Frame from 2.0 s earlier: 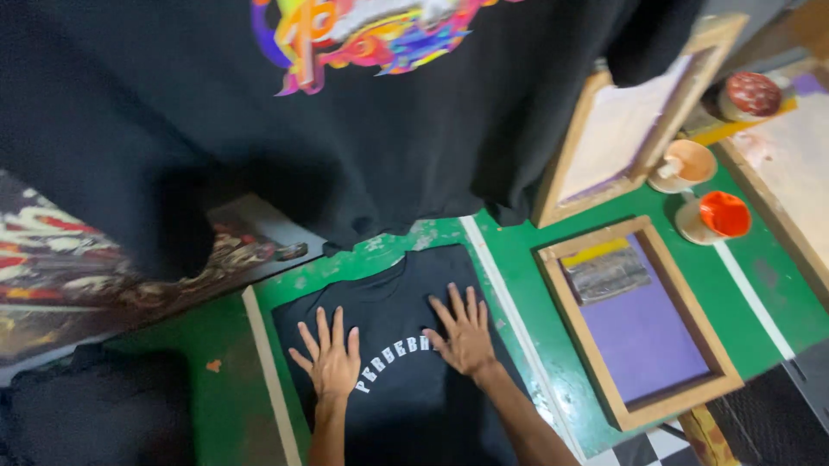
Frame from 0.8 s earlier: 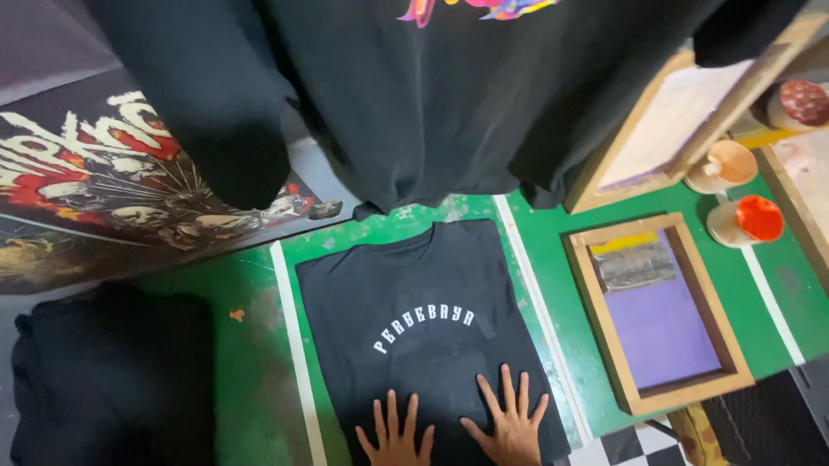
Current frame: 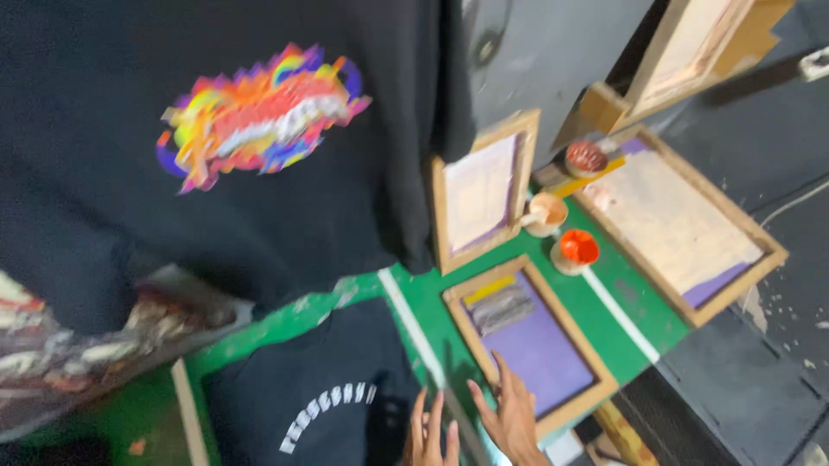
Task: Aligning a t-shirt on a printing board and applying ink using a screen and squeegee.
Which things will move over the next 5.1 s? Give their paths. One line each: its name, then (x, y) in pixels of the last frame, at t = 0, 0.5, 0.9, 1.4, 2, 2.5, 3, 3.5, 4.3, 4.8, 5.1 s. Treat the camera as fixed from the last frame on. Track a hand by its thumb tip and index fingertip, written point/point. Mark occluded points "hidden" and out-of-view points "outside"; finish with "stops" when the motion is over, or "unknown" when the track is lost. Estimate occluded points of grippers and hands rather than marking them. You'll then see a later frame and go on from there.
wooden printing screen with purple mesh: (528, 344) (507, 340) (509, 344) (480, 361) (355, 449) (350, 444) (341, 448) stops
squeegee with yellow blade: (499, 306) (499, 306) (499, 306) (499, 306) (499, 306) (499, 306) (326, 402) (327, 395) (322, 418) outside outside
left hand: (452, 422)/(442, 396) (484, 368)/(474, 355) (480, 372)/(452, 363) (444, 396)/(429, 392) outside outside (322, 425)/(321, 388) (324, 412)/(323, 383) (320, 438)/(317, 400) outside/(332, 446) outside
right hand: (471, 386)/(491, 353) (544, 337)/(554, 311) (548, 339)/(549, 311) (526, 359)/(529, 347) (408, 428)/(410, 412) (393, 424)/(403, 394) (393, 426)/(387, 398) (391, 420)/(386, 394) (396, 423)/(388, 398) stops

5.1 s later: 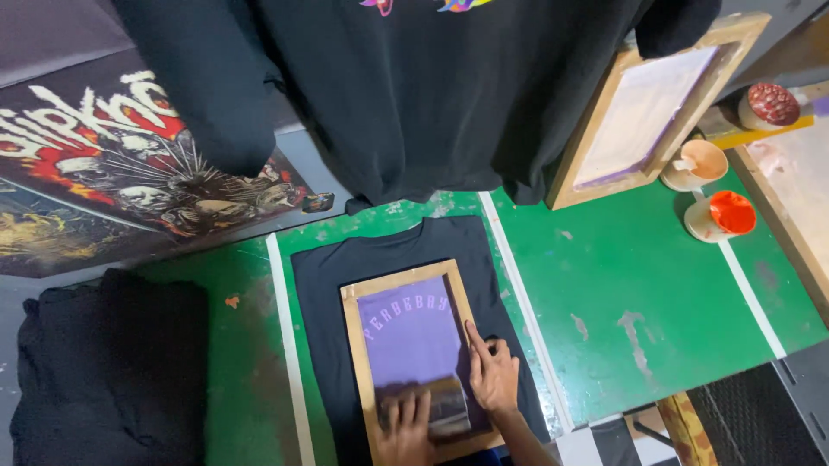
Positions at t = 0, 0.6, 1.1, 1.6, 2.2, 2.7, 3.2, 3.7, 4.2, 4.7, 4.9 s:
squeegee with yellow blade: (422, 410) (412, 351) (407, 345) (416, 375) (406, 309) (422, 428) (404, 306) (405, 319) stops
left hand: (426, 415)/(424, 390) (411, 358)/(411, 328) (411, 372)/(409, 327) (418, 381)/(413, 353) (407, 327)/(407, 295) (417, 405)/(415, 387) (402, 325)/(404, 294) (394, 441)/(396, 426) (401, 433)/(398, 432) (412, 464)/(416, 446) (408, 465)/(409, 435)

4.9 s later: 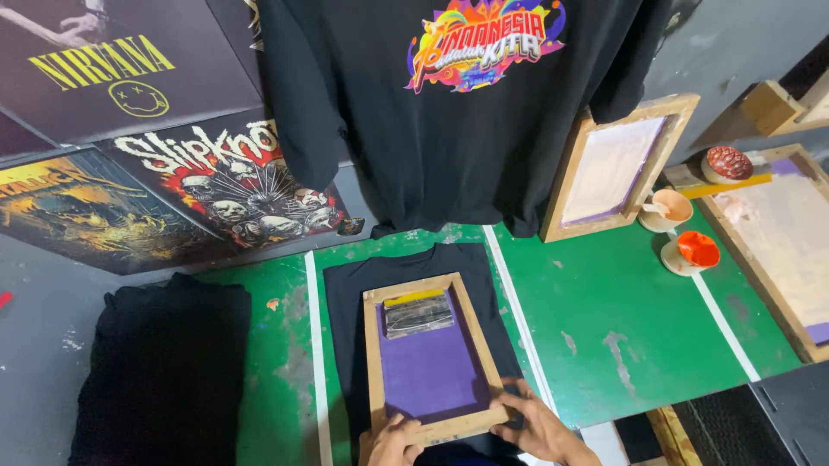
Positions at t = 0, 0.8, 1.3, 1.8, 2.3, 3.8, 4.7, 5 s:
squeegee with yellow blade: (417, 313) (417, 313) (417, 313) (417, 313) (415, 314) (426, 368) stops
left hand: (417, 451)/(419, 426) (413, 444)/(411, 421) outside/(423, 444) (425, 426)/(416, 397) (412, 338)/(420, 314) (429, 388)/(427, 368) (426, 381)/(424, 355) (428, 413)/(424, 361)
right hand: (494, 430)/(491, 412) (490, 425)/(485, 405) (547, 406)/(508, 382) (472, 365)/(473, 343) stops

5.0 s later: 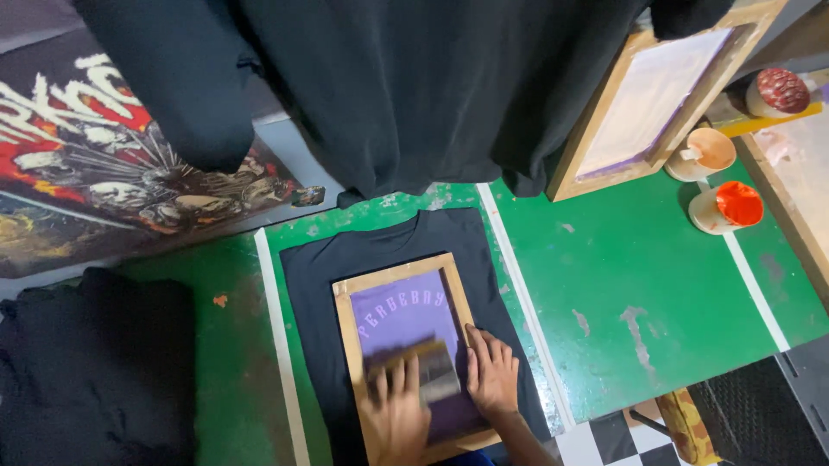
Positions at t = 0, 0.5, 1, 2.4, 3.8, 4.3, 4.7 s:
squeegee with yellow blade: (412, 374) (404, 308) (410, 356) (401, 308) stops
left hand: (420, 411)/(412, 356) (404, 329)/(405, 291) (414, 388)/(411, 336) (401, 355)/(400, 295) (401, 463)/(398, 430) stops
right hand: (470, 353)/(469, 328) (471, 352)/(469, 327) (471, 353)/(469, 328) (469, 354)/(469, 328) (482, 454)/(479, 406) (482, 454)/(482, 404) (484, 450)/(489, 423)

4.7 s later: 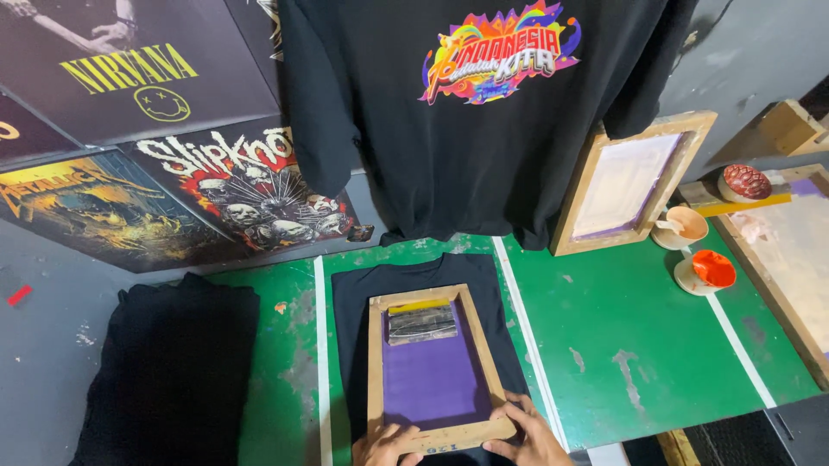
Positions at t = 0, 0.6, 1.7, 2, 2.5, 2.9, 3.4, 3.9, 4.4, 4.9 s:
squeegee with yellow blade: (422, 320) (422, 320) (419, 318) (418, 318) (425, 358) (425, 393) (423, 319) (428, 403) (421, 322) (427, 411)
left hand: (419, 454)/(418, 428) (420, 449)/(423, 450) (424, 355)/(428, 311) (421, 337)/(428, 312) (428, 380)/(434, 345) (429, 421)/(436, 382) (425, 333)/(431, 310) (435, 411)/(439, 394) (425, 338)/(430, 312) (437, 406)/(438, 403)
right hand: (485, 445)/(491, 425) (487, 464)/(484, 424) (473, 368)/(470, 347) stops

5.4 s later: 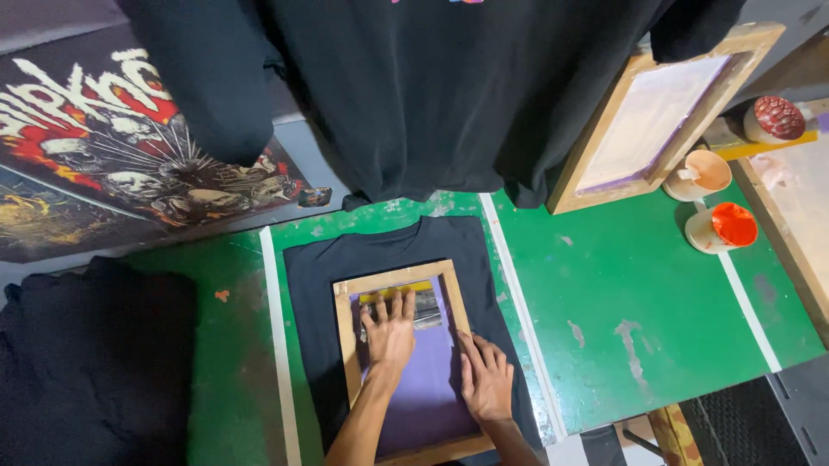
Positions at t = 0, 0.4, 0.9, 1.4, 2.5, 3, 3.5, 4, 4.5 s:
squeegee with yellow blade: (399, 308) (410, 388) (403, 333) (405, 327) (405, 306) (405, 315) stops
left hand: (402, 323)/(409, 290) (417, 391)/(418, 365) (408, 348)/(413, 313) (408, 339)/(415, 306) (408, 324)/(415, 292) (405, 378)/(410, 318) (429, 457)/(402, 424) (412, 456)/(407, 433) (402, 455)/(399, 433)
right hand: (464, 358)/(460, 334) (463, 359)/(460, 335) (463, 360)/(462, 335) (465, 361)/(463, 336) (465, 360)/(463, 335) (465, 362)/(462, 337) (454, 442)/(455, 384) (482, 444)/(475, 424) (485, 449)/(481, 418)

